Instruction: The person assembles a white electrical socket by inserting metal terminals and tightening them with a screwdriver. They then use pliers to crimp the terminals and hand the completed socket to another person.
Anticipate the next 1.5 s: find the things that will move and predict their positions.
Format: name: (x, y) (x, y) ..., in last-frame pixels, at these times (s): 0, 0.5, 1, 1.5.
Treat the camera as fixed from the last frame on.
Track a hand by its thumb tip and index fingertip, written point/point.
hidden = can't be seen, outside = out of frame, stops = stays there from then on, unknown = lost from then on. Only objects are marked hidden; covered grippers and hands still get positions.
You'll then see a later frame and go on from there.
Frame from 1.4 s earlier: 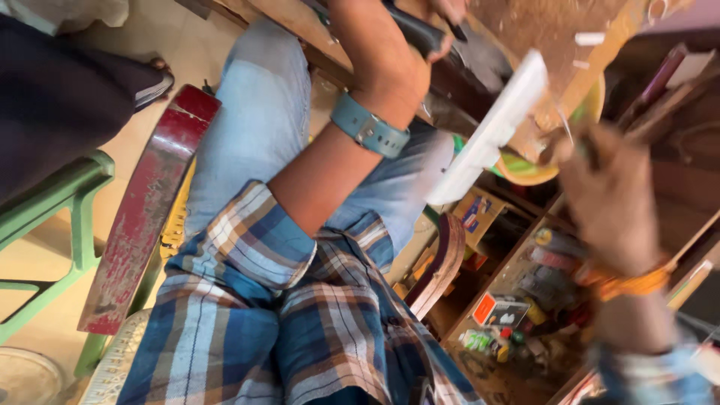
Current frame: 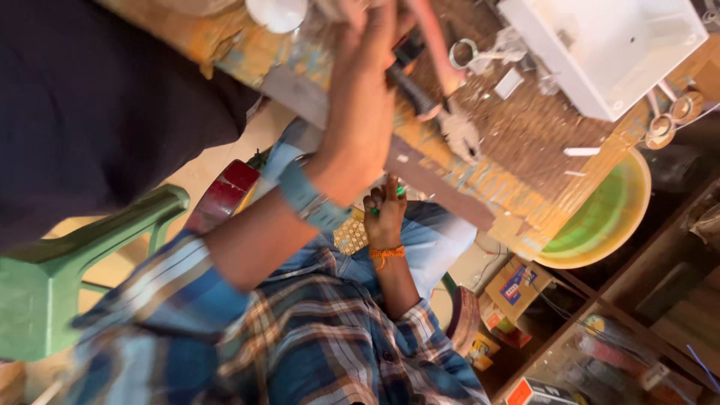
white socket plate: hidden (363, 279) outside (416, 346)
green-handled screwdriver: (394, 196) (395, 303) outside hidden
left hand: (373, 23)/(395, 32) (386, 145)/(366, 126) unknown
right hand: (396, 162)/(393, 166) (382, 306)/(370, 305) outside unknown

